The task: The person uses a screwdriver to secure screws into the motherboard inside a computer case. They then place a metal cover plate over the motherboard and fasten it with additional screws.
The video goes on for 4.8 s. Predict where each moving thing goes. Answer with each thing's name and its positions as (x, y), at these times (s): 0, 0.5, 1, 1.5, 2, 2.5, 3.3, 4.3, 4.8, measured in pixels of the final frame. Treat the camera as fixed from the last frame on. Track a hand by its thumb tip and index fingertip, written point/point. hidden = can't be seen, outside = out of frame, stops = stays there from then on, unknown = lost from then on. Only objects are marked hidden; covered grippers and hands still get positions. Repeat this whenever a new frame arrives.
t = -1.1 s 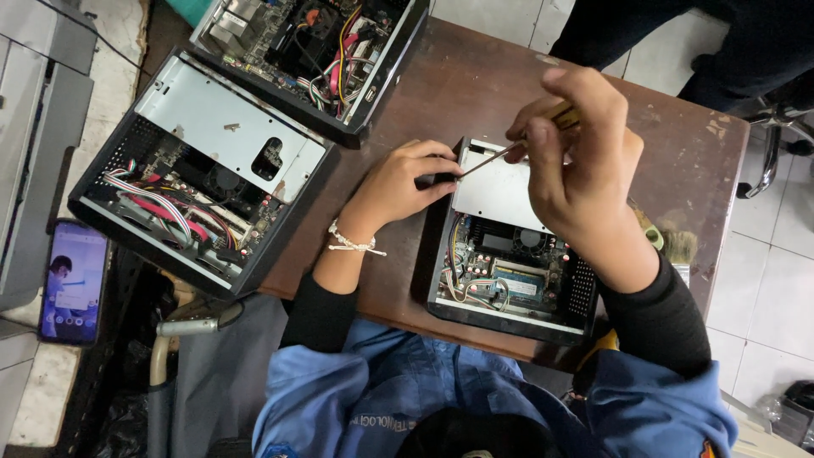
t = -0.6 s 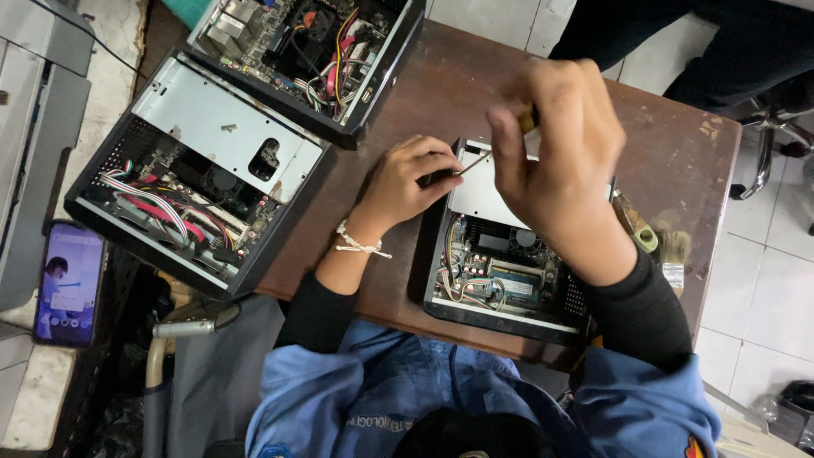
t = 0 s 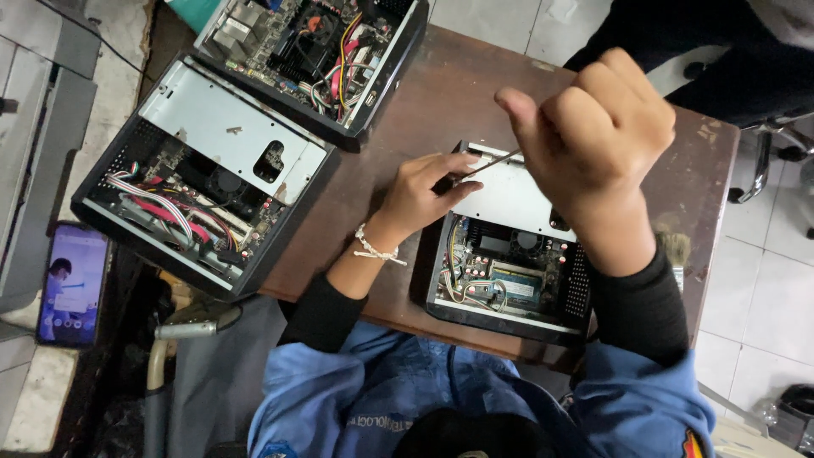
small screwdriver with amber and black handle: (514, 154) (516, 144) (521, 145) (484, 161) (523, 147) (487, 152) (535, 150) (499, 179) (520, 138)
left hand: (480, 188)/(477, 164) (469, 172)/(477, 169) (473, 175)/(474, 172) (468, 179)/(468, 174) (470, 172)/(474, 172) (469, 183)/(470, 174) stops
right hand: (503, 89)/(580, 138) (481, 166)/(484, 172) (478, 164)/(474, 141) (460, 171)/(471, 181) (490, 184)/(503, 175) (504, 161)/(477, 129) (508, 118)/(544, 134) (532, 163)/(489, 127) (513, 138)/(540, 118)

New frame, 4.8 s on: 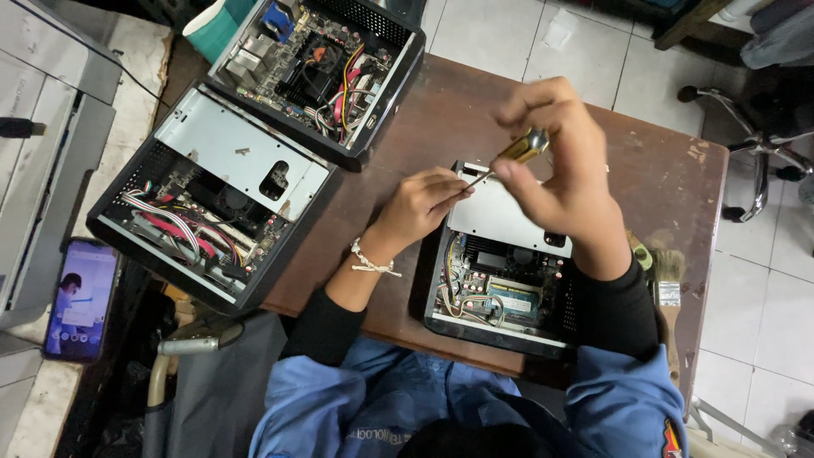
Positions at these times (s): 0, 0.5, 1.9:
small screwdriver with amber and black handle: (507, 156) (544, 157) (580, 302)
paintbrush with wooden handle: (668, 293) (668, 293) (704, 292)
left hand: (466, 199)/(475, 184) (449, 178)/(455, 156) (462, 198)/(465, 153)
right hand: (498, 157)/(522, 138) (541, 129)/(570, 130) (694, 341)/(699, 330)

